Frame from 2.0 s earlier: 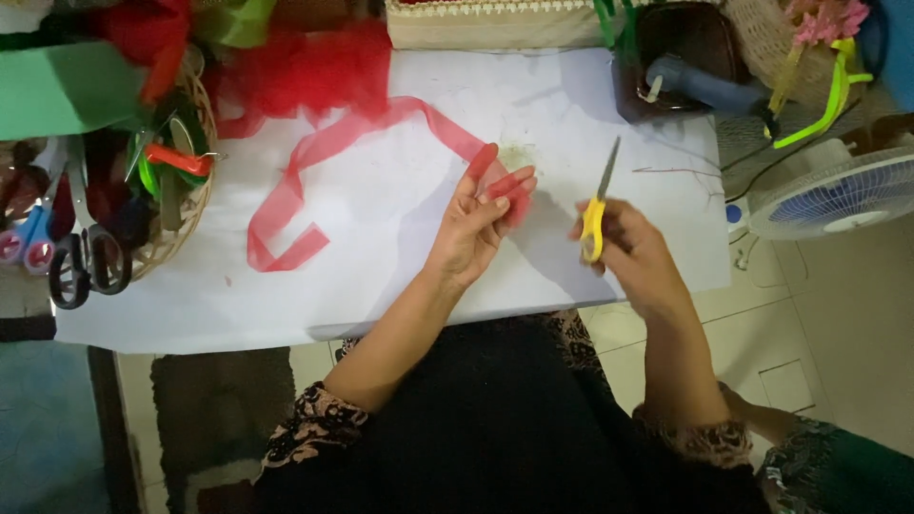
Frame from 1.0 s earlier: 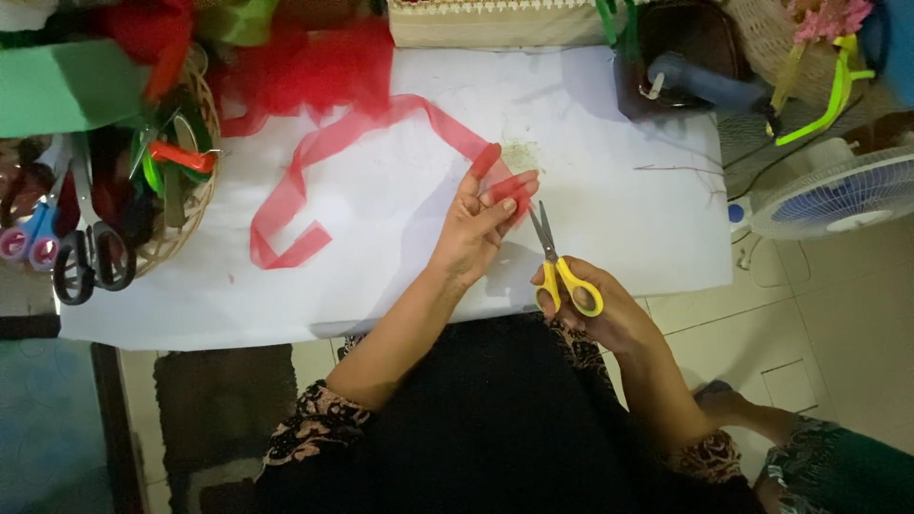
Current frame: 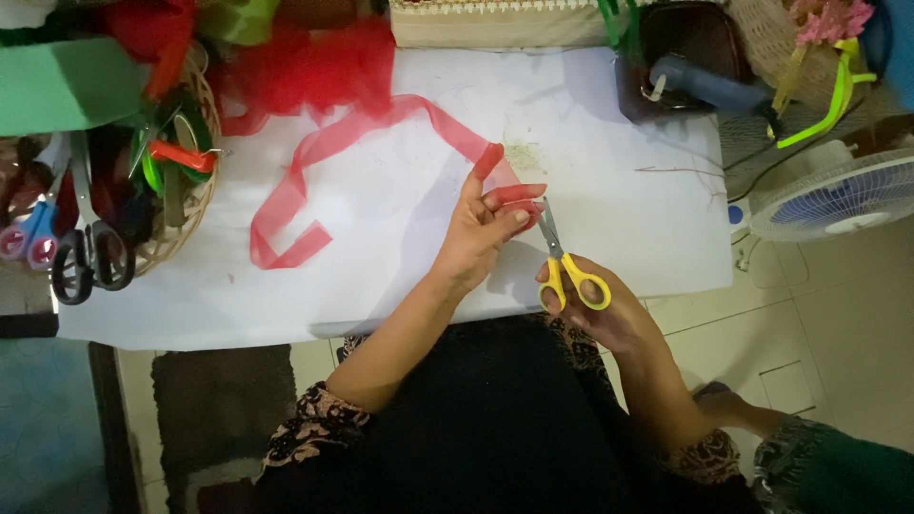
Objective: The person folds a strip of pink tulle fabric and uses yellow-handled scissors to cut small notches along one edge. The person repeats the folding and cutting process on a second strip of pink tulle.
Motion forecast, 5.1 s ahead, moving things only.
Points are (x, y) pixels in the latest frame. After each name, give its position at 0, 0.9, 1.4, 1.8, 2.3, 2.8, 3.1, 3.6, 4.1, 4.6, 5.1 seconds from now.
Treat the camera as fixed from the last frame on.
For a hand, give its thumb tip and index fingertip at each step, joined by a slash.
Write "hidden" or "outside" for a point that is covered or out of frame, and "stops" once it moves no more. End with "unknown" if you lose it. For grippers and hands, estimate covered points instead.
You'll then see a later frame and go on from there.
pink tulle strip: (420, 106) (418, 106) (418, 106) (419, 107) (421, 113) (422, 115) (420, 116) (419, 123) (418, 131) stops
left hand: (527, 217)/(497, 149) (530, 221)/(498, 153) (538, 227)/(507, 158) (523, 210)/(510, 160) (530, 218)/(513, 167) (531, 222)/(513, 171) (531, 228)/(517, 178) (534, 235)/(521, 187) (509, 221)/(514, 197) (514, 231)/(477, 184) (517, 234)/(475, 184)
right hand: (580, 278)/(538, 271) (566, 284)/(548, 279) (570, 268)/(534, 265) (572, 273)/(543, 268) (574, 280)/(541, 277) (573, 275)/(541, 273) (577, 268)/(539, 266) (572, 264)/(539, 261) (573, 270)/(535, 270) (569, 279)/(533, 277) (562, 270)/(526, 275)

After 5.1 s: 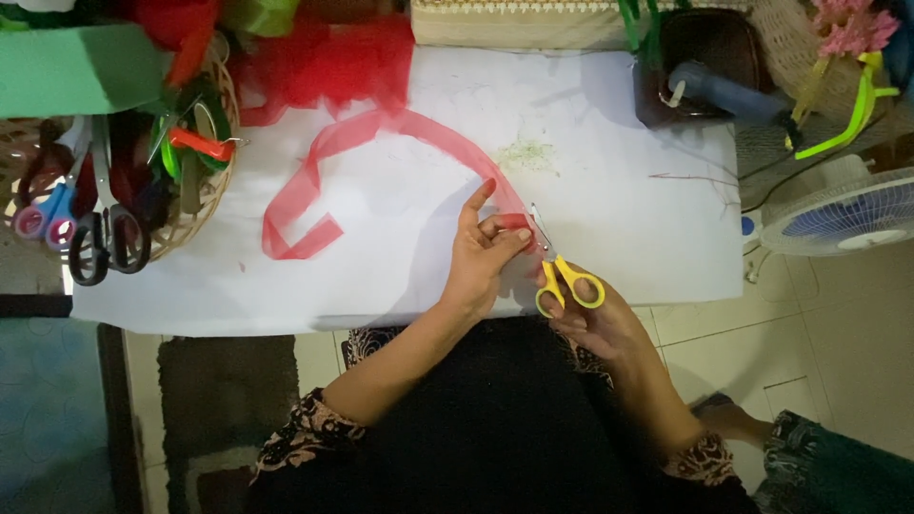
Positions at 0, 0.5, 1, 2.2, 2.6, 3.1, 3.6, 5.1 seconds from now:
pink tulle strip: (431, 130) (431, 131) (428, 133) (423, 140) (424, 143) (422, 142) (423, 146) (417, 149)
left hand: (528, 236)/(489, 185) (517, 230)/(491, 181) (513, 231)/(460, 174) (519, 238)/(508, 206) (520, 241)/(507, 206) (520, 245)/(507, 208) (524, 248)/(510, 212) (498, 224)/(481, 181)

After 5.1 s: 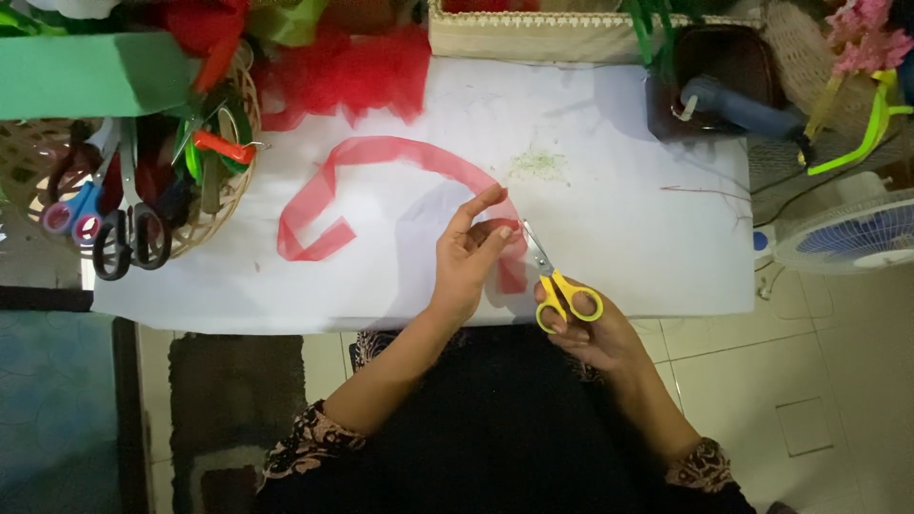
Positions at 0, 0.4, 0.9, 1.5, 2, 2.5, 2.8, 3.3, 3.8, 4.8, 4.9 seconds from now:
yellow-handled scissors: (551, 277) (551, 278) (546, 271) (549, 270) (546, 263) (544, 267) (549, 271) (541, 275) (536, 276) (534, 268) (533, 266)
pink tulle strip: (433, 156) (433, 158) (432, 161) (436, 165) (438, 171) (436, 173) (435, 179) stops
left hand: (510, 231)/(495, 188) (519, 239)/(494, 189) (516, 241)/(489, 191) (521, 247)/(495, 194) (521, 250)/(498, 195) (489, 233)/(486, 191) (470, 220)/(479, 188) (470, 211)/(475, 176) (499, 225)/(482, 171) (505, 232)/(487, 173) (507, 233)/(489, 173)
right hand: (572, 286)/(536, 292) (576, 290)/(533, 292) (575, 280)/(530, 285) (576, 278)/(529, 283) (573, 271)/(529, 276) (564, 276)/(528, 280) (573, 279)/(534, 285) (562, 284)/(529, 290) (556, 292)/(525, 295) (560, 285)/(518, 282) (559, 282)/(517, 278)

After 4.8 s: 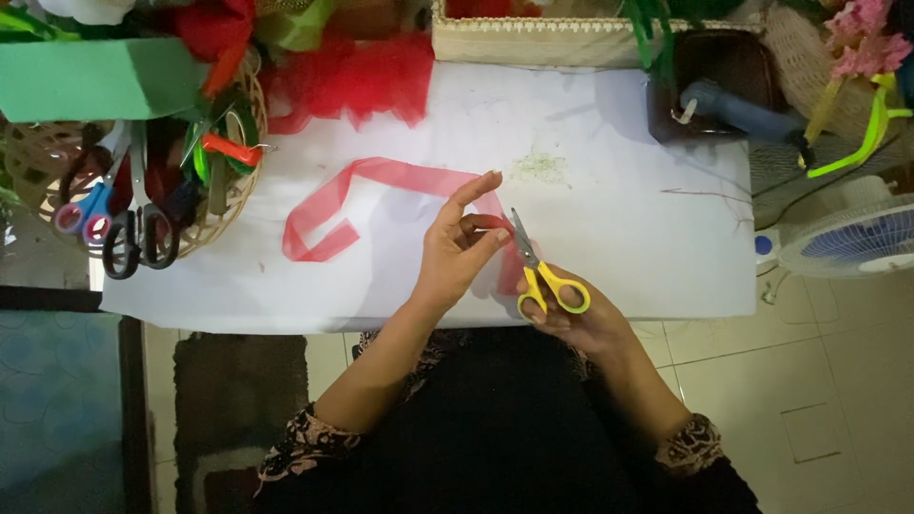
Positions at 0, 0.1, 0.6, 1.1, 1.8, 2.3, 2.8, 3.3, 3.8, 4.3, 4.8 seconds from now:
yellow-handled scissors: (536, 268) (534, 266) (532, 266) (532, 256) (530, 256) (572, 231) (557, 138) stops
pink tulle strip: (436, 181) (435, 181) (437, 182) (437, 184) (439, 188) (439, 191) (442, 190) (444, 191) (458, 209) (476, 228) (452, 181)
left hand: (507, 232)/(489, 174) (509, 234)/(491, 175) (509, 232)/(491, 175) (512, 237)/(498, 181) (513, 240)/(503, 185) (509, 240)/(494, 184) (509, 237)/(509, 188) (509, 238)/(509, 191) (461, 224)/(487, 220) (412, 203)/(415, 179) (380, 89)/(381, 68)
right hand: (561, 285)/(520, 283) (560, 282)/(518, 278) (553, 284)/(520, 280) (560, 270)/(515, 269) (545, 273)/(514, 270) (577, 258)/(570, 227) (570, 172)/(576, 171) (508, 215)/(507, 221) (516, 220)/(513, 222) (568, 251)/(560, 253) (545, 254)/(544, 263)

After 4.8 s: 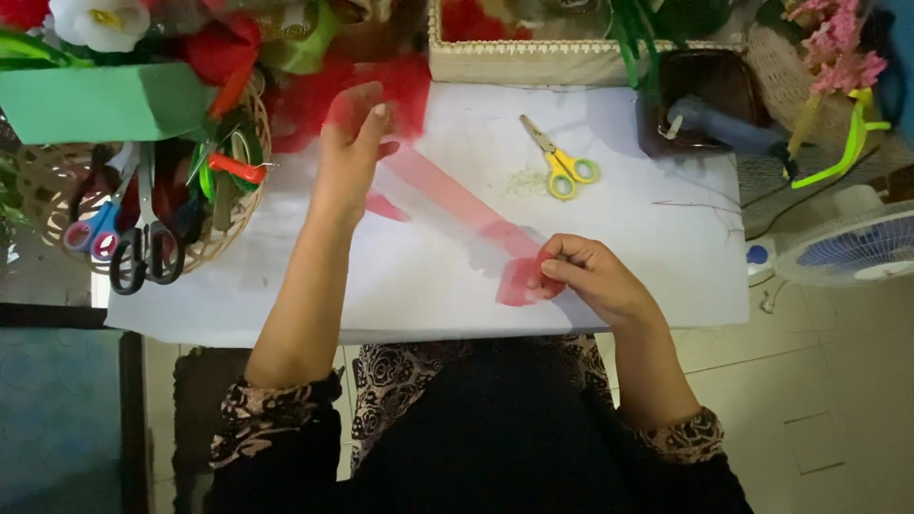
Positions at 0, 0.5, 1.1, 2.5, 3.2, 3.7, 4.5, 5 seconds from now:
pink tulle strip: (450, 196) (456, 195) (447, 202) (494, 240) (485, 232) (486, 238) (489, 240) (484, 232)
left hand: (380, 109)/(381, 89) (398, 90)/(363, 132) (363, 105)/(326, 104) (462, 198)/(486, 184) (470, 207)/(466, 169) (462, 203)/(456, 168) stops
right hand: (541, 265)/(541, 274) (537, 260)/(538, 267) (521, 259)/(522, 266) (578, 320)/(554, 281) (539, 233)/(544, 230) (536, 308)/(547, 288) (533, 302)/(528, 302) (462, 339)/(462, 325)

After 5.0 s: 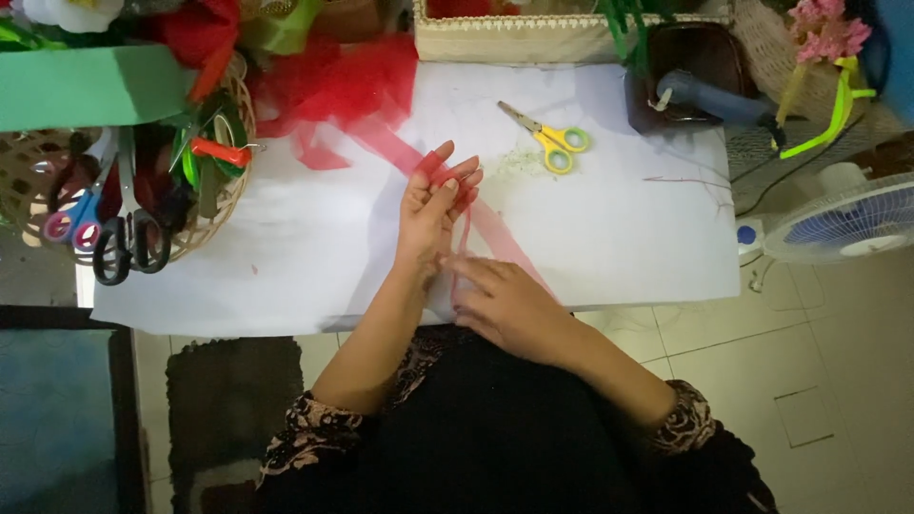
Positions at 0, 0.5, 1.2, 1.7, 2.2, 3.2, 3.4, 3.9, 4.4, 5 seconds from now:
yellow-handled scissors: (546, 134) (545, 134) (542, 187) (535, 246) (526, 240) (507, 232) (508, 235) (511, 244) (517, 255) (519, 255)
left hand: (454, 182)/(447, 147) (452, 182)/(447, 146) (472, 197)/(455, 144) (473, 198)/(456, 144) (479, 201)/(460, 144) (484, 209)/(466, 151) (487, 213)/(469, 153) (491, 222)/(475, 163) (484, 214)/(476, 177) (497, 229)/(485, 186)
right hand: (457, 317)/(457, 304) (567, 166)/(570, 141) (550, 215)/(538, 189) (550, 261)/(528, 263) (545, 250)/(522, 252) (525, 239)/(502, 243) (525, 245)/(503, 250) (525, 260)/(504, 258) (534, 271)/(512, 269) (540, 267)/(508, 267)

